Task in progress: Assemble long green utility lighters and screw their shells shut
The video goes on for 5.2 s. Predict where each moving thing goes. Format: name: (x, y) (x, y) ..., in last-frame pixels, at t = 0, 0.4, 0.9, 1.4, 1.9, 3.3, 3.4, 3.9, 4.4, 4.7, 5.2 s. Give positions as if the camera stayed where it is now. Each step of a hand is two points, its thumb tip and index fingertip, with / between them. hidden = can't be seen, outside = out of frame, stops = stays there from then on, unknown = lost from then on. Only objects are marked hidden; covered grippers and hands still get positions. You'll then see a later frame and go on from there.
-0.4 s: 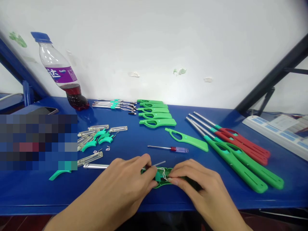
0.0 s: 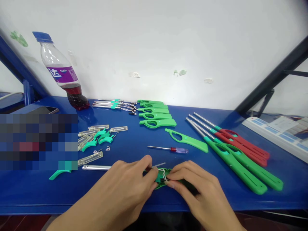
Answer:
left hand: (145, 179)/(154, 181) (132, 186)/(150, 182) (135, 186)/(150, 183) (135, 185)/(151, 183) (133, 185)/(152, 181) (125, 179)/(153, 172) (124, 180)/(152, 173) (125, 175)/(153, 173) (127, 176)/(150, 174) (133, 174)/(149, 177) (127, 175)/(154, 171)

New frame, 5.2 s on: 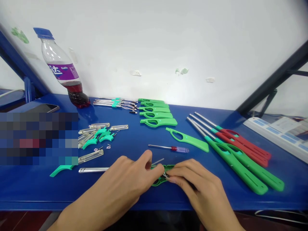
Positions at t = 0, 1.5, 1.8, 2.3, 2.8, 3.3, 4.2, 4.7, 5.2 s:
left hand: (127, 173)/(155, 170) (126, 174)/(152, 168) (126, 173)/(153, 169) (129, 175)/(154, 171) (124, 175)/(154, 168) (126, 172)/(152, 169) (136, 169)/(146, 178) (129, 171)/(147, 176) (129, 158)/(136, 165)
right hand: (172, 173)/(167, 178) (169, 173)/(160, 175) (170, 175)/(162, 177) (174, 179)/(162, 169) (172, 173)/(166, 177) (169, 172)/(167, 178) (170, 179)/(164, 172) (167, 180)/(163, 170) (167, 180)/(163, 170)

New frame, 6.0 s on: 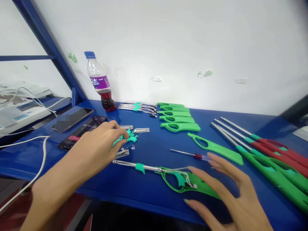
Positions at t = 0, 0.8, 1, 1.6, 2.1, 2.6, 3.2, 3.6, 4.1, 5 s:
clear plastic fuel tank: (142, 130) (142, 130) (144, 132) (146, 133) (154, 133) (199, 188) (200, 187) (200, 186) (206, 187) (215, 191)
small white valve clip: (133, 148) (133, 148) (133, 148) (133, 148) (133, 148) (133, 148) hidden hidden hidden (196, 177)
left hand: (123, 139)/(126, 140) (135, 135)/(145, 131) (137, 135)/(145, 136) (132, 139)/(147, 140) (142, 137)/(155, 141) (180, 182)/(193, 177) (130, 145)/(131, 149) (132, 144)/(131, 151) (170, 159)/(180, 165) (191, 171)/(202, 184)

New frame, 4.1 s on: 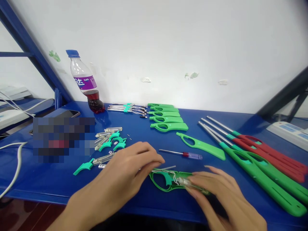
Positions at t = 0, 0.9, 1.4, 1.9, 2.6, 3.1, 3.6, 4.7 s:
clear plastic fuel tank: (191, 185) (198, 188) (199, 188) (199, 190) (199, 195) (198, 180) stops
left hand: (156, 160)/(166, 165) (176, 170)/(185, 182) (175, 172)/(185, 182) (175, 173)/(180, 185) (167, 179)/(167, 202) (166, 164)/(178, 152) (165, 167)/(178, 151) (170, 168)/(180, 175)
right hand: (194, 186)/(189, 184) (196, 184)/(192, 179) (197, 186)/(192, 179) (196, 187)/(193, 182) (197, 193)/(190, 188) (199, 182)/(193, 175) (193, 181)/(188, 174) (196, 181)/(188, 175)

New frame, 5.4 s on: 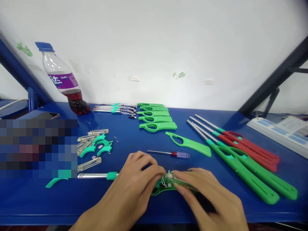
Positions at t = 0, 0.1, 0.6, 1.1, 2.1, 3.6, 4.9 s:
left hand: (157, 170)/(167, 178) (158, 171)/(167, 179) (157, 169)/(166, 176) (158, 170)/(166, 177) (158, 169)/(166, 172) (161, 170)/(166, 174) (161, 192)/(163, 175)
right hand: (182, 183)/(174, 178) (182, 182)/(174, 178) (183, 182)/(174, 177) (182, 182)/(173, 177) (182, 182)/(174, 178) (184, 182)/(175, 179) (184, 180)/(178, 172)

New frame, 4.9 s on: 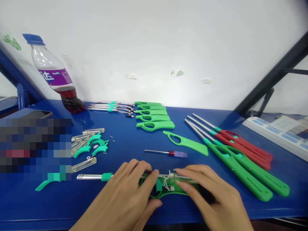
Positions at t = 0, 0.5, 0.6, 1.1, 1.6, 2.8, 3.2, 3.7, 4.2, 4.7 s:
left hand: (157, 192)/(160, 175) (153, 191)/(160, 179) (154, 192)/(160, 177) (156, 192)/(161, 185) (156, 191)/(161, 183) (154, 191)/(162, 183) (151, 191)/(162, 183) (151, 189)/(166, 182) (149, 189)/(165, 184) (143, 198)/(166, 178)

